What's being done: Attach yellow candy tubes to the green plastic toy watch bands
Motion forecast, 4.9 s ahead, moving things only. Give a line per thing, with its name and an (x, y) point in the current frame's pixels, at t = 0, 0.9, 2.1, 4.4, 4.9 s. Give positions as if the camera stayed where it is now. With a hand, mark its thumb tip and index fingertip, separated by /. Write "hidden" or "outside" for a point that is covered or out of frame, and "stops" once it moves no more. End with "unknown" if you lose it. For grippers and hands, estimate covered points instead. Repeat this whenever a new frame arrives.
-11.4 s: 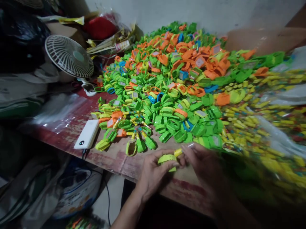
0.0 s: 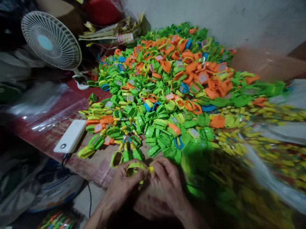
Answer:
orange toy watch band: (175, 129) (177, 123) (139, 159) hidden hidden
left hand: (152, 173)/(148, 178) (118, 158)/(121, 156) (146, 164)/(148, 153) unknown
right hand: (154, 163)/(152, 171) (177, 131)/(179, 131) (227, 137)/(223, 135) unknown

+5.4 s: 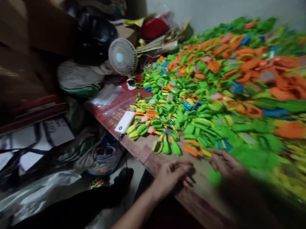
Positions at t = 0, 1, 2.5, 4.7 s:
orange toy watch band: hidden (190, 126) hidden (158, 129)
left hand: (191, 166)/(192, 164) (173, 179)/(175, 171) (153, 131)/(141, 122) (161, 146)/(166, 139)

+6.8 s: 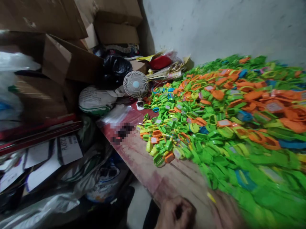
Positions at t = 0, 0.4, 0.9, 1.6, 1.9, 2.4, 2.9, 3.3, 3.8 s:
green toy watch band: hidden hidden (204, 187) (204, 187) (204, 187) (204, 187) (180, 172) (177, 174) (179, 177)
yellow candy tube: (211, 197) (213, 191) (205, 174) (196, 156) (210, 146) (214, 147) (200, 177) (195, 176) (195, 178)
left hand: (191, 211)/(193, 216) (174, 167)/(177, 168) (182, 167)/(182, 160) (178, 170)/(179, 161) (181, 169)/(182, 162) (181, 172)/(184, 163) (194, 179)/(192, 170) (189, 178)/(187, 174) (194, 183)/(190, 176)
right hand: (213, 206)/(205, 198) (216, 194)/(206, 186) (200, 160)/(199, 162) (189, 155)/(189, 153) (206, 146)/(207, 144) (206, 145)/(206, 142) (193, 176)/(183, 168) (197, 180)/(186, 168) (198, 178)/(192, 175)

